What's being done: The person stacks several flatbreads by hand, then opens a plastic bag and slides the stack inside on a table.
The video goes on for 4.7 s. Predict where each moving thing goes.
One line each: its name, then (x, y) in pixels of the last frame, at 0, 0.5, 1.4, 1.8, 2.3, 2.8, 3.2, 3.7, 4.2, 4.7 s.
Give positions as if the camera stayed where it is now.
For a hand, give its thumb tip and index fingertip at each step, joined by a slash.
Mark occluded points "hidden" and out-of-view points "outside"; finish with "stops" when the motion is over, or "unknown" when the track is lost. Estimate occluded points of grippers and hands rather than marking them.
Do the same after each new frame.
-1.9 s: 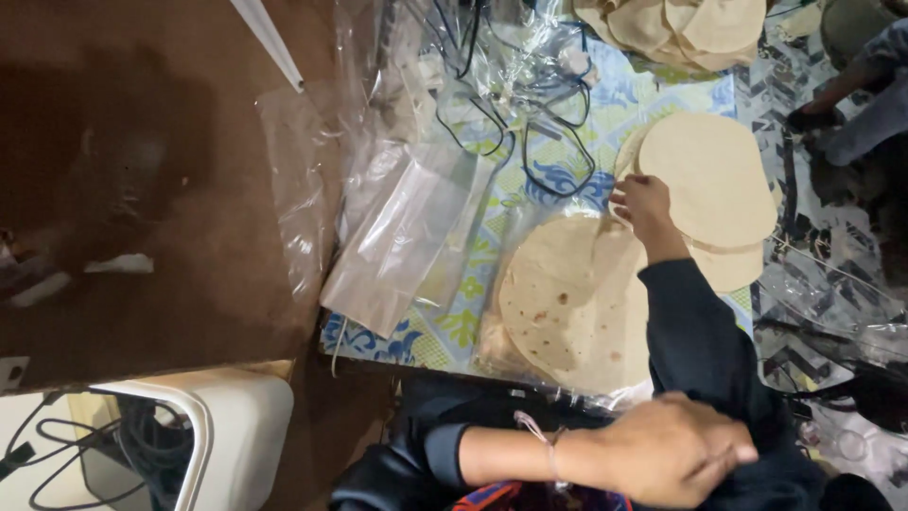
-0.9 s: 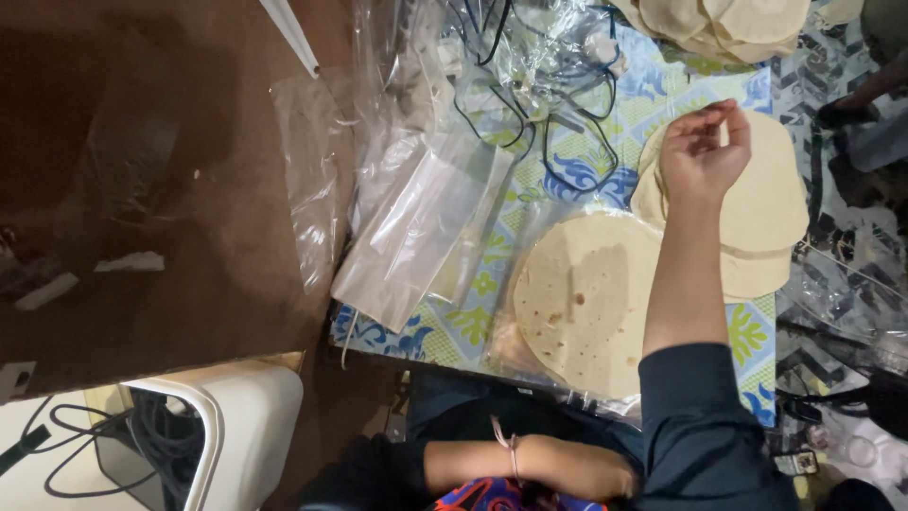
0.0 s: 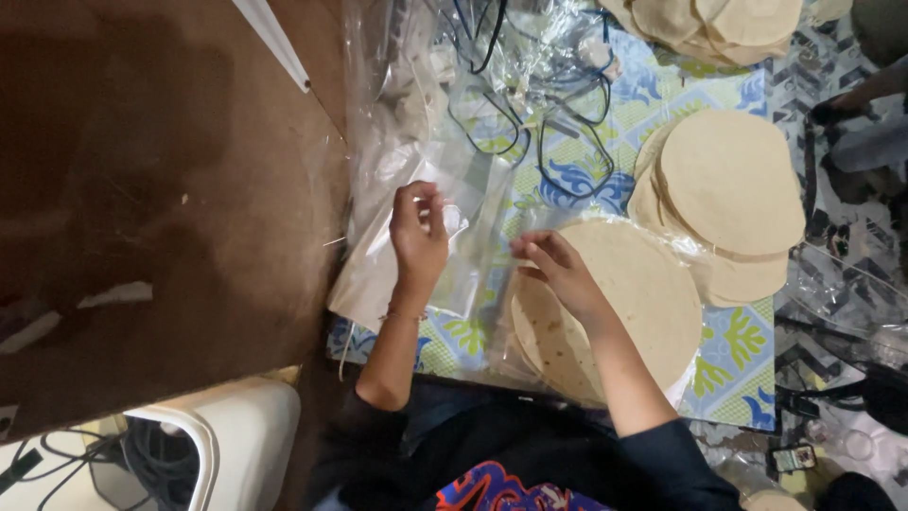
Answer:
plain pale flatbread: (731, 182) (731, 182) (731, 182) (731, 182) (731, 182) (731, 182) (731, 182) (731, 182) (731, 182) (750, 189)
clear plastic sheet: (461, 248) (609, 320) (615, 317) (611, 316) stops
left hand: (437, 200)/(429, 192) (587, 333)/(596, 308) (603, 283)/(601, 242) (550, 271)/(543, 239) (530, 302)/(518, 280) (517, 350)/(499, 331) (499, 369)/(494, 365) (503, 346)/(485, 323) (602, 273)/(593, 232) (505, 246)/(507, 238)
right hand: (533, 246)/(524, 241) (653, 286)/(646, 287) (692, 325)/(695, 321) (706, 289)/(710, 292) (692, 366)/(703, 344) (665, 406)/(664, 401) (667, 414)/(668, 412) (699, 411)/(709, 420) (622, 278)/(652, 248) (675, 202)/(690, 191)

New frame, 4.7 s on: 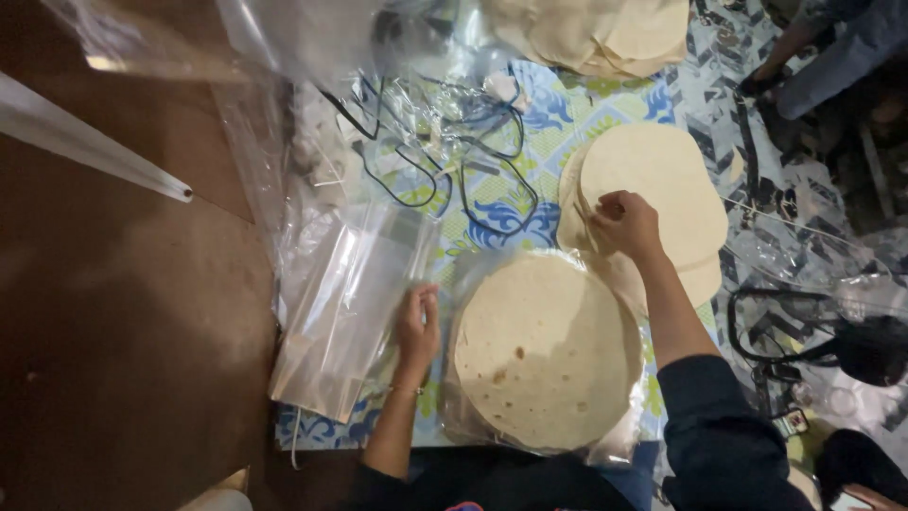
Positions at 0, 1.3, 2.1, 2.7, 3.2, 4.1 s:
plain pale flatbread: (654, 193) (861, 392) (543, 359) stops
left hand: (433, 297)/(435, 286) (559, 396)/(556, 338) (482, 414)/(492, 407) (474, 425)/(482, 416) (476, 418)/(477, 408) (409, 352)/(432, 323)
right hand: (592, 214)/(604, 201) (825, 506)/(832, 496) (618, 421)/(596, 411) (633, 371)/(635, 357) (636, 361)/(656, 346) (533, 405)/(532, 359)

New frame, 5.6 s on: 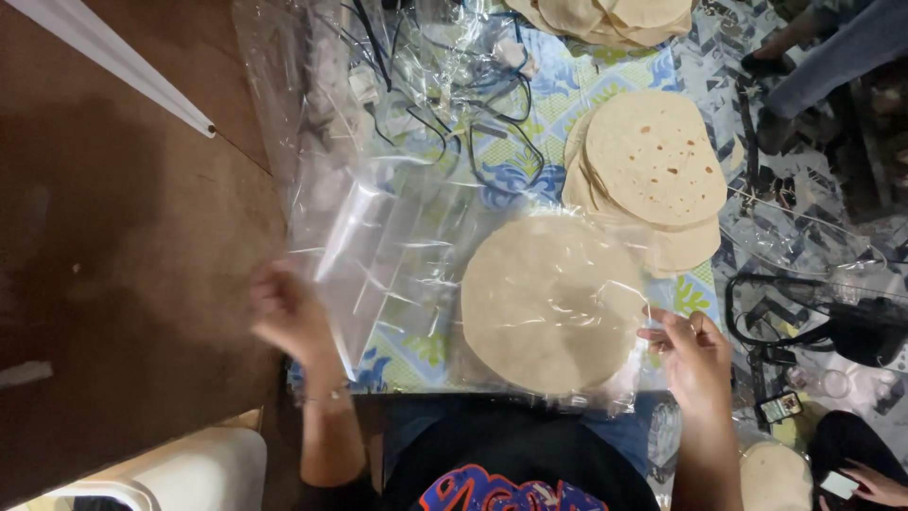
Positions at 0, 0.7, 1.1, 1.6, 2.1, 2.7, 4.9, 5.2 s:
flatbread with many brown spots: (655, 159) (655, 159) (655, 159) (655, 159) (655, 159) (655, 159) (698, 414) (632, 287)
clear plastic sheet: (532, 291) (550, 309) (553, 304) (550, 303) (548, 306) stops
clear plastic sheet: (362, 270) (284, 244) stops
left hand: (285, 270)/(279, 267) (470, 314)/(447, 270) (490, 292)/(458, 261) (470, 324)/(435, 284) (459, 351)/(435, 315) (539, 294)/(525, 257) (609, 411)/(598, 324) (526, 302)/(531, 282)
right hand: (669, 322)/(680, 341) (651, 351)/(645, 349) (639, 310)/(642, 320) (635, 349)/(633, 345) (634, 377)/(634, 378) (575, 277)/(604, 247) unknown

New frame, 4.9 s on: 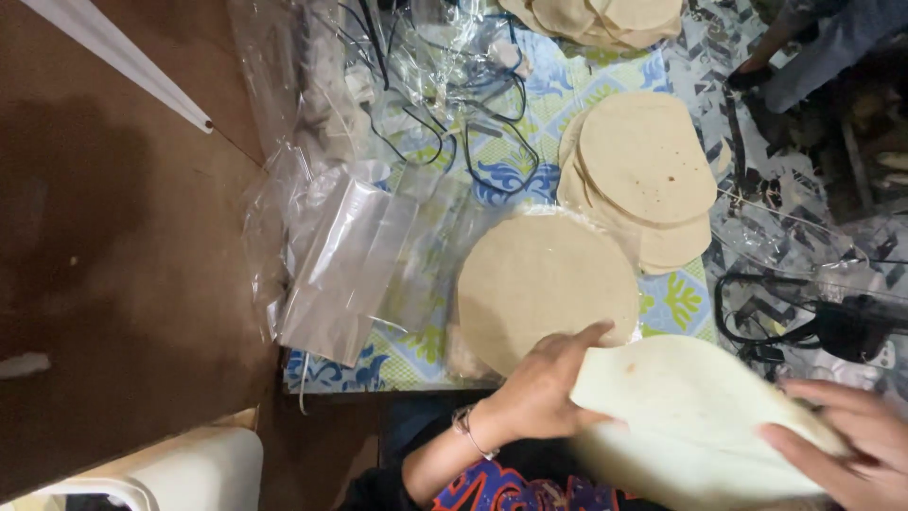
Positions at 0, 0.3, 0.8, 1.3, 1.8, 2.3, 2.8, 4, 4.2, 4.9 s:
flatbread with many brown spots: (702, 419) (637, 292) (539, 300) (542, 269) (542, 312) stops
clear plastic sheet: (284, 238) (284, 238) (284, 238) (284, 238) (284, 238) (284, 238) (334, 252) (553, 305) (547, 305) (551, 313)
left hand: (613, 415)/(603, 328) (531, 305)/(537, 286) (467, 339)/(475, 315) (586, 406)/(576, 365) (531, 375)/(543, 359) (478, 311)/(472, 284) (388, 262)/(388, 255) (498, 309)/(485, 284) (483, 313)/(469, 302) (454, 310)/(447, 303)

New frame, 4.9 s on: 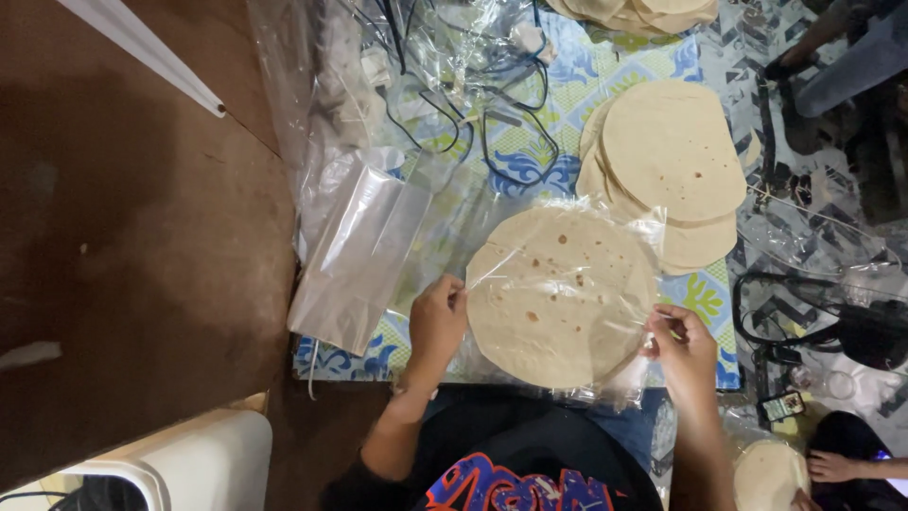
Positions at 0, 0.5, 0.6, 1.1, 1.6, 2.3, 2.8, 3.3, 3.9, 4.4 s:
flatbread with a few brown spots: (672, 150) (672, 150) (672, 150) (672, 150) (672, 150) (666, 147) (744, 184) (669, 228) (554, 295) (555, 299)
left hand: (465, 293)/(458, 286) (471, 310)/(453, 278) (494, 307)/(489, 286) (497, 251)/(477, 228) (514, 273)/(497, 238) (446, 261)/(447, 251) (448, 266)/(448, 256) (526, 322)/(513, 273) (487, 289)/(476, 277) (470, 292)/(452, 271)
right hand: (653, 319)/(656, 311) (631, 335)/(667, 316) (618, 332)/(634, 313) (580, 335)/(591, 307) (579, 280)/(596, 245) (605, 157)/(618, 153) (829, 198)/(816, 195) unknown

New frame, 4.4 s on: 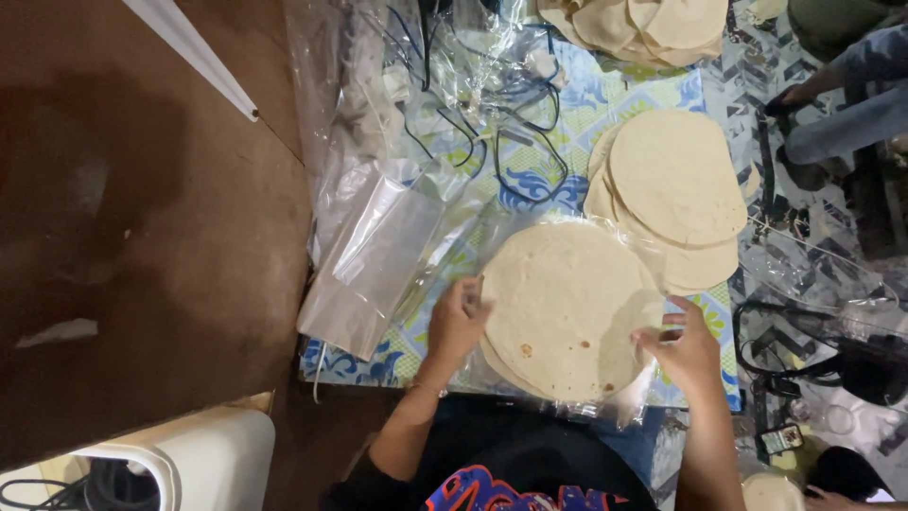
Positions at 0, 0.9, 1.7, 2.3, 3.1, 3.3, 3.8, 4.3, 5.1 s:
clear plastic sheet: hidden (439, 206) (550, 335) (537, 304) (560, 302) (577, 314) (618, 313) (566, 311) (567, 315)
clear plastic sheet: hidden hidden hidden hidden (360, 253) (326, 220) (281, 231) stops
left hand: (486, 300)/(469, 279) (376, 219)/(373, 198) (462, 290)/(467, 270) (505, 301)/(493, 271) (312, 249)/(308, 246) (330, 252)/(315, 233) (551, 335)/(542, 301) (489, 295)/(470, 280) (470, 345)/(451, 311)
right hand: (635, 333)/(674, 301) (609, 319)/(616, 302) (546, 350)/(554, 291) (591, 325)/(601, 337) (680, 343)/(694, 363) (716, 342)/(701, 350) (754, 332)/(712, 373) (690, 298)/(652, 305) (641, 392)/(656, 368)

